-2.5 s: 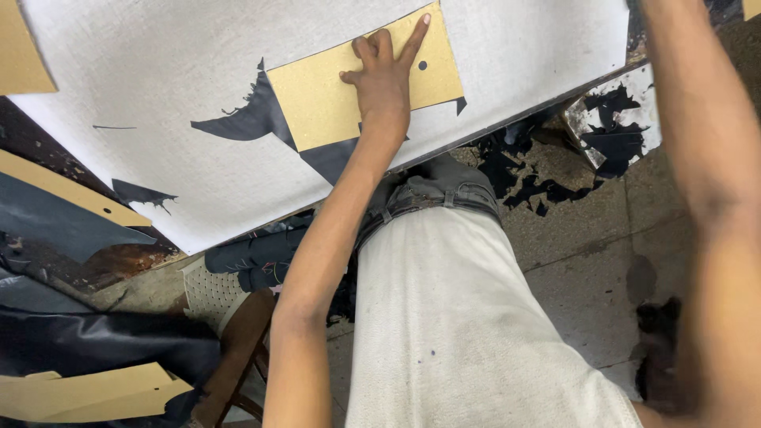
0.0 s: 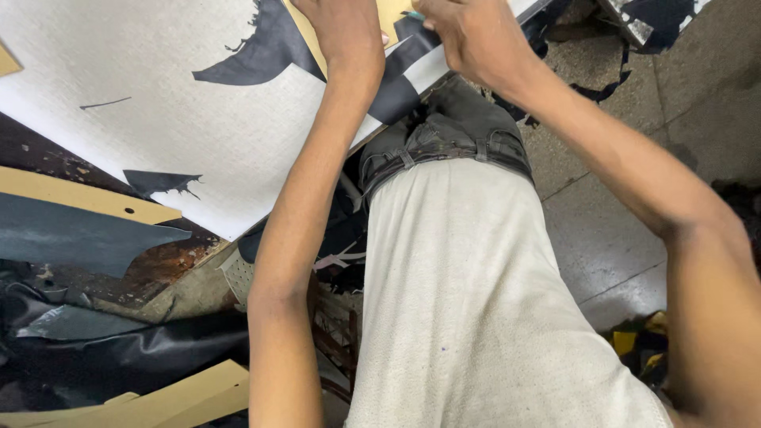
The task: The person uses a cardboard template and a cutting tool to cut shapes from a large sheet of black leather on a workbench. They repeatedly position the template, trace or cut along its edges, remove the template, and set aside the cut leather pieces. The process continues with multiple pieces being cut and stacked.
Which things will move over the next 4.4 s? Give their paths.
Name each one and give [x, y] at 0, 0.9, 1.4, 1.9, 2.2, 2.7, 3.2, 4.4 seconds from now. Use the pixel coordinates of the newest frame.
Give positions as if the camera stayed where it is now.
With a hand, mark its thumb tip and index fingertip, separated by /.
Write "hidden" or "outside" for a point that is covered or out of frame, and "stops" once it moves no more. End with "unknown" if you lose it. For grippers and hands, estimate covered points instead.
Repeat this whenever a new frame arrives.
tan cardboard template with hole: [339, 24] [339, 24] [339, 24] outside outside [79, 159] [48, 163] [48, 163]
dark leather panel: hidden hidden hidden hidden outside [59, 228] [64, 196] [64, 196]
teal cutting knife: [416, 15] outside outside outside [431, 8] outside outside outside
curved jagged black leather scrap: [259, 53] [259, 53] [259, 53] [259, 53] [259, 53] [259, 53] [232, 52] hidden
long black leather offcut strip: [398, 77] [398, 77] [398, 77] [398, 77] [394, 52] [390, 54] [303, 47] hidden
small triangular black leather scrap: [158, 182] [158, 182] [158, 182] [158, 182] [158, 182] [158, 182] [151, 159] hidden
left hand: [374, 34]/[348, 10] [354, 53]/outside [351, 55]/outside [353, 35]/outside [289, 63]/[278, 26] [132, 218]/[88, 217] [169, 144]/[157, 141] outside
right hand: [441, 18]/[423, 8] [423, 31]/[391, 19] [423, 31]/[410, 26] outside [415, 48]/[426, 7] [420, 34]/outside [278, 14]/outside outside

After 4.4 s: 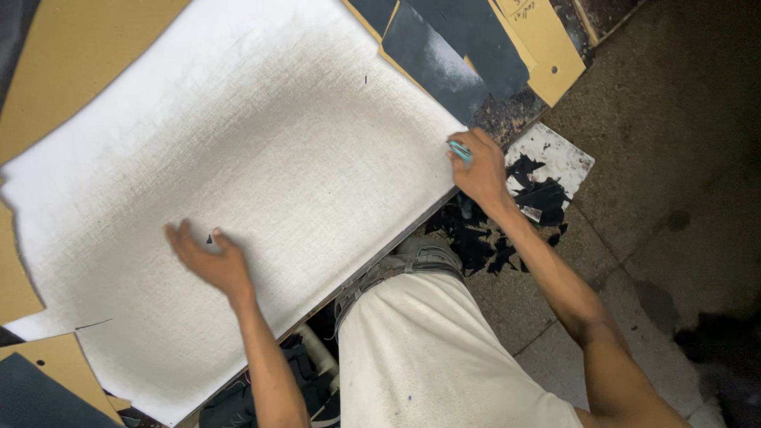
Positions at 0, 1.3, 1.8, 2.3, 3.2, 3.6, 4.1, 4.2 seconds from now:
teal cutting knife: [460, 151] [425, 23] stops
large black leather sheet: hidden hidden outside outside [223, 236] [185, 276] [62, 313] [135, 301]
left hand: [221, 230]/[188, 217] outside [68, 392]/[12, 396] [128, 359]/[96, 369] [256, 278]/[262, 288] [182, 282]/[189, 270] outside outside

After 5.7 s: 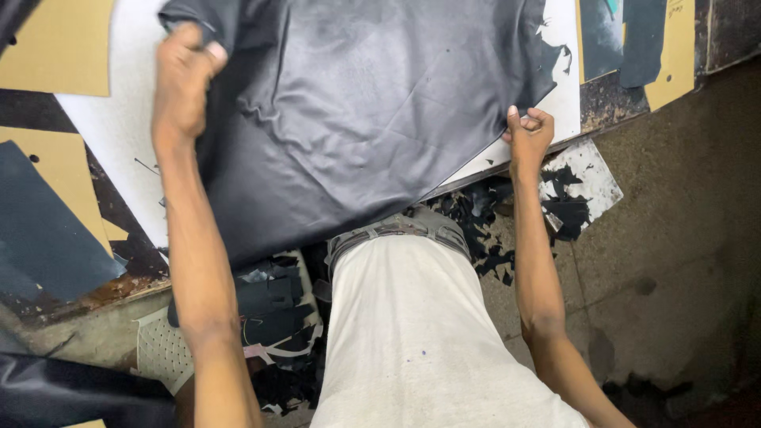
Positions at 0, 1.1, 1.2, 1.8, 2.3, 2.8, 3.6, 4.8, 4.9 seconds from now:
large black leather sheet: [363, 113] [303, 138] [300, 147] [327, 155] [365, 243] [367, 236] [378, 219] [340, 171] [337, 174]
left hand: [230, 50]/[209, 68] [41, 290]/[40, 246] [61, 293]/[63, 258] [234, 259]/[254, 229] [257, 315]/[259, 292] [264, 316]/[266, 294] [275, 322]/[282, 313] [250, 265]/[246, 267] [251, 271]/[246, 268]

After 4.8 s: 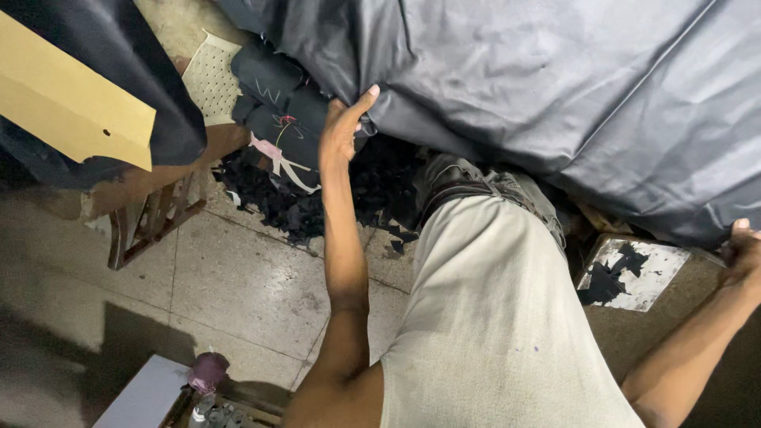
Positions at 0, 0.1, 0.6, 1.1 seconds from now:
left hand: [377, 87]/[359, 82] [373, 94]/[361, 83] [382, 105]/[365, 76] [383, 103]/[365, 73]
right hand: [734, 201]/[739, 199] [732, 201]/[737, 201] [733, 205]/[737, 213] [740, 212]/[760, 228]

